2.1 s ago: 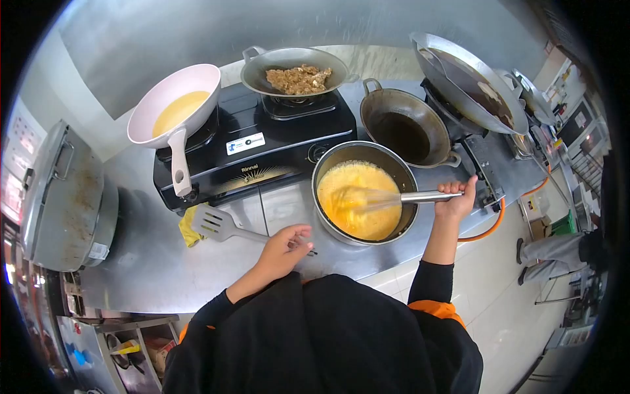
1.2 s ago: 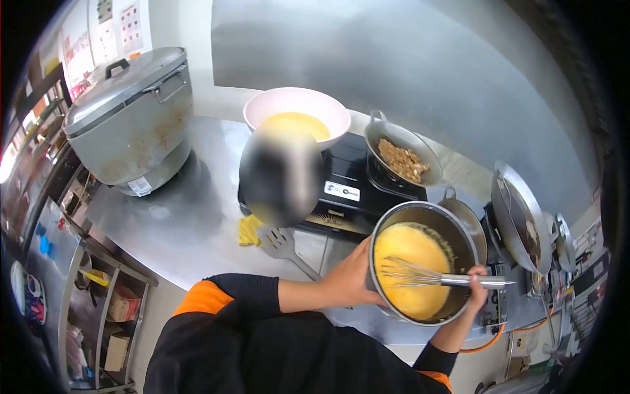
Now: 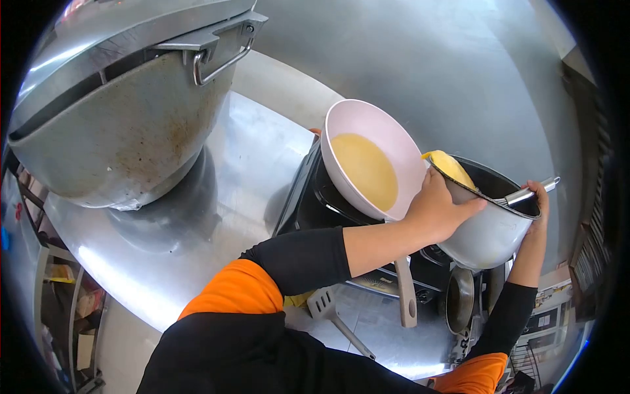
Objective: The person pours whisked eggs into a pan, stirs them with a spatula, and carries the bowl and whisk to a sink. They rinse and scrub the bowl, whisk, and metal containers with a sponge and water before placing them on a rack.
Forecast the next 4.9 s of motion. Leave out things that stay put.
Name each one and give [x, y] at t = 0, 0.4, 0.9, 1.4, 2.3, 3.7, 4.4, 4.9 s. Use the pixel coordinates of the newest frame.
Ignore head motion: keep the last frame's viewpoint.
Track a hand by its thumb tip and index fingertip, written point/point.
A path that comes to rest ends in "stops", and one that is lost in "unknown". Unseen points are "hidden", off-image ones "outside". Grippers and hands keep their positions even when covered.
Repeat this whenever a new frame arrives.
deep metal mixing bowl: [482, 214] [483, 210] [485, 214] [487, 217] [509, 204] hidden hidden [520, 182]
steel wire whisk: [517, 196] [516, 193] [520, 187] [521, 178] [539, 142] hidden hidden hidden
left hand: [472, 201]/[447, 170] [476, 200]/[444, 168] [472, 201]/[446, 177] [472, 200]/[449, 185] [478, 207]/[467, 194] unknown
right hand: [532, 180]/[528, 186] [533, 175]/[530, 181] [533, 169]/[530, 174] [530, 158]/[528, 167] [539, 125]/[540, 135] unknown

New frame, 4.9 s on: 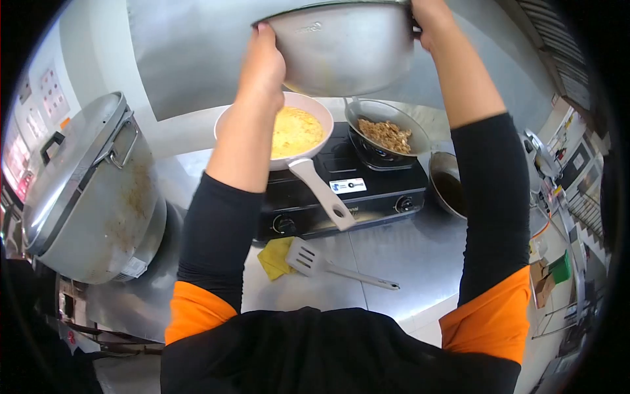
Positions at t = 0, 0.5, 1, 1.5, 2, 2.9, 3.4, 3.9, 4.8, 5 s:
deep metal mixing bowl: [340, 47] [468, 208] [440, 241] [427, 245] stops
steel wire whisk: hidden [482, 221] [455, 249] [437, 250] stops
gray slotted spatula: [335, 268] [335, 268] [335, 268] [335, 268] [334, 270] [321, 100] [289, 108] [303, 133] [308, 121] [291, 119]
left hand: [264, 26]/[278, 32] [479, 258]/[466, 201] [435, 277]/[424, 252] [347, 292]/[342, 283] [289, 298]/[282, 292] [323, 301]/[308, 288] stops
right hand: outside [513, 217]/[505, 214] [480, 246]/[479, 240] [481, 282]/[477, 277] [367, 287]/[365, 278] [353, 121]/[351, 110] [312, 125]/[312, 127] [340, 132]/[332, 133] [335, 128]/[335, 131] [311, 130]/[313, 131]

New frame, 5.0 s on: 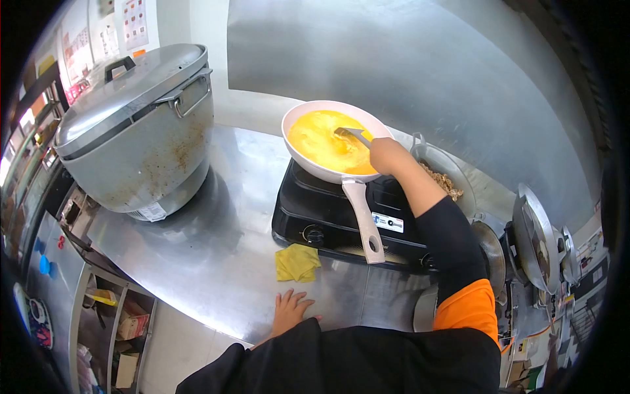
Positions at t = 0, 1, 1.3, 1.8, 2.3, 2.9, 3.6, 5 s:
gray slotted spatula: [361, 139] [377, 154] [378, 137] [339, 150] [338, 123] [392, 130] [320, 127] [360, 146]
right hand: [378, 157]/[378, 159] [399, 170]/[397, 170] [412, 157]/[405, 153] [363, 162]/[357, 161] [341, 124]/[340, 125] [418, 140]/[410, 139] [324, 134]/[326, 137] [381, 162]/[379, 161]

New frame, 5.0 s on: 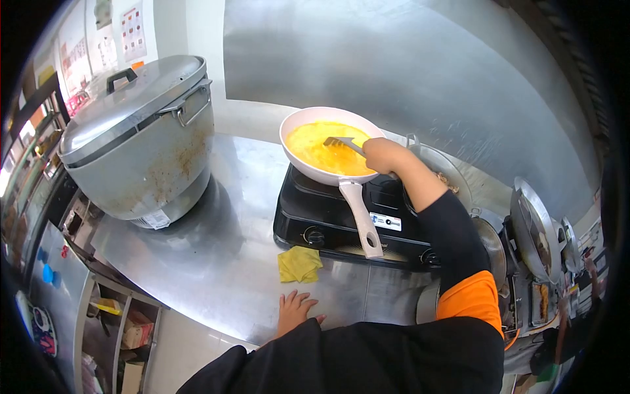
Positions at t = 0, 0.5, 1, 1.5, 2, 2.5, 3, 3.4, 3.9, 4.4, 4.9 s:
deep metal mixing bowl: [427, 305] [427, 305] [427, 305] [427, 305] [427, 305] [433, 303] [411, 366] outside outside hidden hidden
steel wire whisk: [501, 332] [501, 332] [501, 332] [501, 332] [501, 332] [487, 328] outside hidden hidden hidden hidden
gray slotted spatula: [354, 148] [362, 159] [373, 174] [382, 179] [382, 179] [382, 179] [382, 179] hidden hidden hidden hidden
left hand: [324, 317]/[315, 302] [324, 317]/[316, 303] [325, 320]/[317, 306] [325, 320]/[318, 307] [401, 318]/[399, 305] [437, 311]/[432, 302] [418, 386]/[417, 384] outside unknown
right hand: [375, 162]/[374, 161] [382, 178]/[375, 165] [391, 199]/[388, 171] [538, 233]/[536, 217] [502, 343]/[494, 352] [484, 326]/[485, 315] outside unknown

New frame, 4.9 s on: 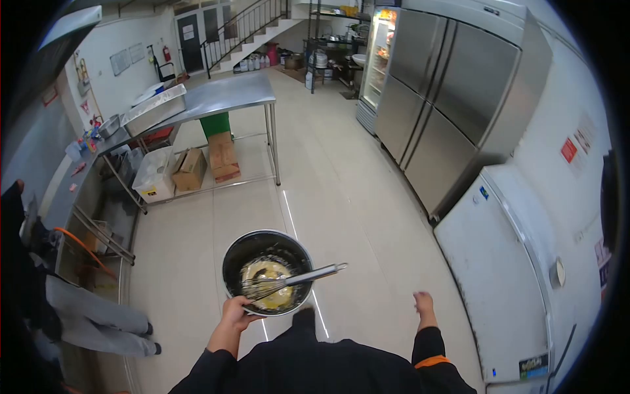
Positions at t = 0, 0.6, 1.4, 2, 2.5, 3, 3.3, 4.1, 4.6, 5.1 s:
deep metal mixing bowl: [268, 273] [312, 138] [304, 96] [273, 75] [270, 62] [272, 59] [274, 55] [288, 47] [310, 38] [325, 45]
steel wire whisk: [290, 281] [332, 105] [312, 69] [285, 57] [279, 47] [279, 46] [279, 42] [293, 33] [313, 30] [331, 47]
left hand: [247, 301]/[255, 294] [308, 128]/[311, 130] [300, 82]/[297, 83] [278, 63]/[279, 64] [272, 52]/[272, 53] [272, 49]/[272, 50] [273, 46]/[273, 46] [287, 41]/[287, 41] [306, 35]/[305, 33] [321, 39]/[323, 37]
right hand: [413, 297]/[416, 294] [401, 229]/[404, 233] [356, 118]/[355, 120] [319, 72]/[320, 73] [317, 77]/[318, 79] [297, 55]/[298, 56] [287, 45]/[287, 46] [296, 37]/[295, 39] [314, 36]/[314, 37] [327, 53]/[328, 54]

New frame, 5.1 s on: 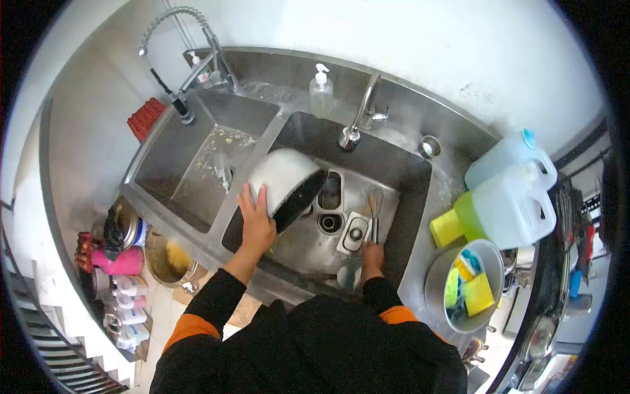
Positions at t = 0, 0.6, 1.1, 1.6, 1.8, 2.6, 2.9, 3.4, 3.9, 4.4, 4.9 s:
deep metal mixing bowl: [285, 189] [309, 188] [321, 184] [343, 217] [357, 222] [369, 204] [365, 210] [319, 188] [293, 175] [295, 204] [297, 207]
steel wire whisk: [375, 219] [361, 236] stops
green sponge: [452, 289] [452, 289] [452, 289] [452, 289] [452, 289] [450, 284] [451, 284] [479, 252] [314, 198] [305, 198] [316, 207]
left hand: [266, 219]/[261, 187] [282, 191]/[279, 165] [292, 192]/[292, 187] [317, 213]/[318, 215] [333, 208]/[339, 188] [340, 204]/[343, 204] [342, 200]/[356, 179] [290, 192]/[292, 165] [274, 208]/[277, 176] [264, 226]/[255, 196] [269, 230]/[262, 201]
right hand: [362, 246]/[368, 246] [381, 187]/[385, 190] [354, 126]/[358, 125] [378, 163]/[359, 160] [353, 185]/[347, 187] [451, 296]/[453, 292] [451, 299]/[459, 290] [479, 259]/[496, 244] [326, 190]/[326, 182] [309, 201]/[312, 190] [311, 220]/[313, 214]

